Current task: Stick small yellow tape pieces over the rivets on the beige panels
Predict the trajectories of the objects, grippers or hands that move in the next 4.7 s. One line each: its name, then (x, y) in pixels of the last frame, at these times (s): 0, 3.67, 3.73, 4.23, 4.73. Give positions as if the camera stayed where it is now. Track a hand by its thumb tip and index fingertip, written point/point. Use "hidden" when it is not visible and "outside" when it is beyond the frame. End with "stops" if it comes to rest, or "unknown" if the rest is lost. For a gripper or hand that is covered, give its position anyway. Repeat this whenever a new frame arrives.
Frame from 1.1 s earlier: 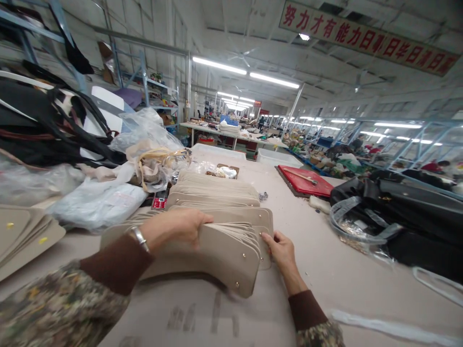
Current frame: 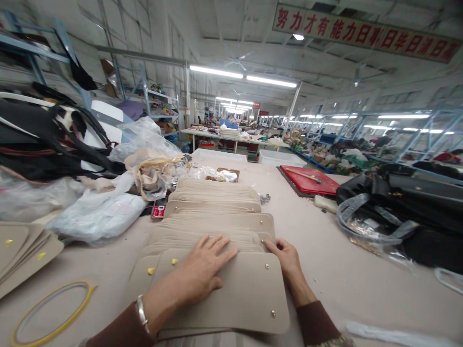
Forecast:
stack of beige riveted panels: (213, 275) (176, 316) stops
stack of beige riveted panels: (20, 255) (203, 330) (204, 325) (206, 309) outside
right hand: (265, 240)/(267, 248) (274, 329)/(262, 327) (281, 317)/(264, 316) (267, 336)/(268, 293) (265, 334)/(271, 296)

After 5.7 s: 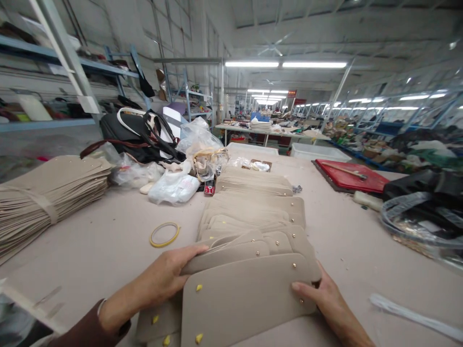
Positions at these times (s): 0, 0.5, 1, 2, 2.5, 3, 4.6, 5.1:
stack of beige riveted panels: (239, 292) (244, 290) (235, 326) (250, 285) (247, 282) (248, 285) (207, 303) (207, 303)
left hand: (193, 274)/(209, 252) (216, 264)/(224, 240) outside (193, 308)/(196, 272) unknown
right hand: (296, 281)/(295, 258) (302, 293)/(303, 268) (300, 289)/(306, 267) (301, 314)/(310, 277) (298, 297)/(321, 270) (298, 284)/(313, 258) unknown

